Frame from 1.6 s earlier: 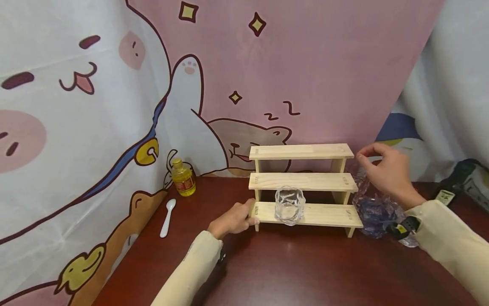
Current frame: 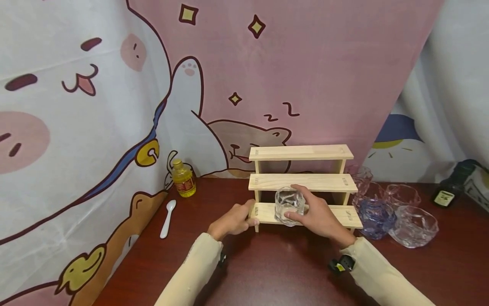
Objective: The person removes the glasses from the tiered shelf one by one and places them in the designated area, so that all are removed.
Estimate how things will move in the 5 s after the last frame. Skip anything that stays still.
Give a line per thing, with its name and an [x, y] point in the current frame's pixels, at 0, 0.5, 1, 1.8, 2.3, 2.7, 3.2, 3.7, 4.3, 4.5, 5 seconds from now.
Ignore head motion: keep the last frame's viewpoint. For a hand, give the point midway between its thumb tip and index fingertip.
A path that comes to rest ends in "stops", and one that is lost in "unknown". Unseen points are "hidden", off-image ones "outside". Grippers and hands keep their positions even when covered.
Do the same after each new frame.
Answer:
clear faceted glass cup: [290, 206] [290, 206] [290, 207] [296, 207] [311, 206] [326, 206] [350, 202] [369, 195] [380, 184] [385, 179] [394, 167]
right hand: [294, 199] [293, 200] [293, 201] [299, 201] [314, 199] [329, 198] [354, 194] [372, 186] [383, 176] [387, 171] [401, 159]

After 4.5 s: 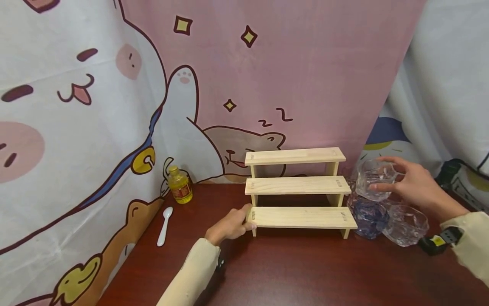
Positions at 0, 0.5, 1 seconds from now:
clear faceted glass cup: [376, 179] [384, 168] [389, 163]
right hand: [378, 172] [391, 160] [397, 157]

